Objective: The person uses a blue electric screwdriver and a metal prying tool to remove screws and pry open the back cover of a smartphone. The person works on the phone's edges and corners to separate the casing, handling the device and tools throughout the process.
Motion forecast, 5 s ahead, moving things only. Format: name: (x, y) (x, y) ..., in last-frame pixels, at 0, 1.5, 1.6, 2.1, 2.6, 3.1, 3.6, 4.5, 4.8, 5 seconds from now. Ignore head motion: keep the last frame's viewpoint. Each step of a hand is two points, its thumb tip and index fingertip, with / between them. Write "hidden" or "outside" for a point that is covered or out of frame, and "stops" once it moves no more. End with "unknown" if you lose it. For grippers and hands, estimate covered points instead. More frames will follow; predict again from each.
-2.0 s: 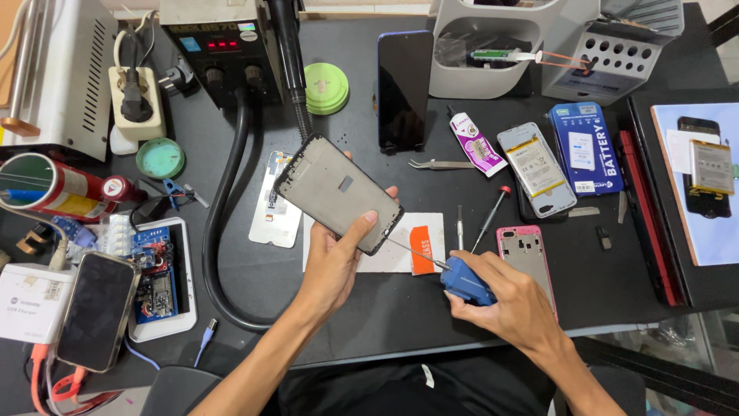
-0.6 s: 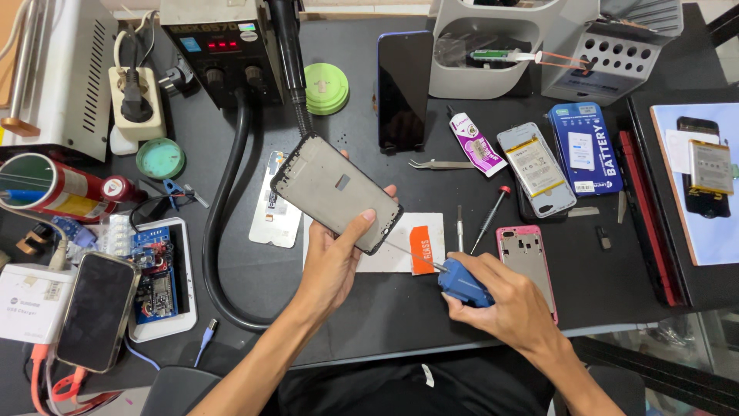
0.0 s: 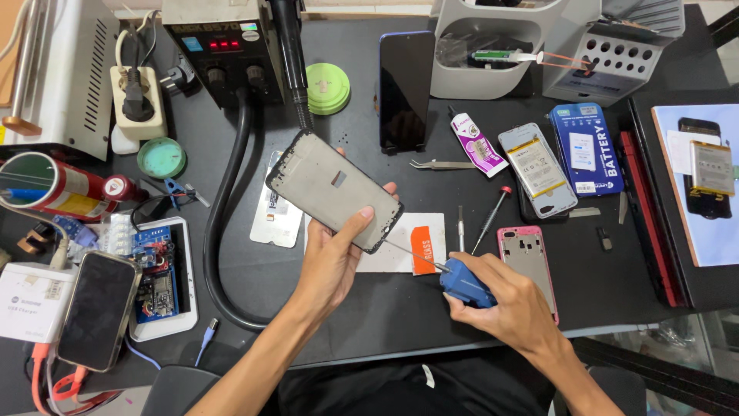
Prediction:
gray smartphone frame with black edges: (335, 191) (334, 192) (334, 193) (333, 192) (334, 192) (343, 197) (359, 214) (379, 269) (388, 275) (367, 248)
blue electric screwdriver: (468, 284) (465, 284) (468, 282) (460, 289) (454, 297) (571, 242) (593, 258) (597, 265) stops
slim silver metal prying tool: (462, 238) (462, 238) (462, 238) (462, 238) (462, 238) (462, 238) (462, 238) (467, 252) (495, 256) (500, 266)
left hand: (369, 210)/(342, 158) (367, 210)/(339, 161) (367, 211)/(339, 161) (366, 211)/(339, 160) (368, 211)/(339, 160) (363, 200)/(361, 167) (372, 212)/(379, 187) (343, 252)/(412, 217) (414, 304)/(419, 226) (394, 271)/(387, 205)
right hand: (452, 300)/(455, 255) (449, 300)/(453, 257) (451, 297)/(457, 252) (444, 305)/(446, 262) (438, 315)/(437, 272) (546, 244)/(579, 212) (569, 238)/(615, 227) (471, 275)/(482, 247) (478, 256)/(484, 247) (471, 256)/(479, 253)

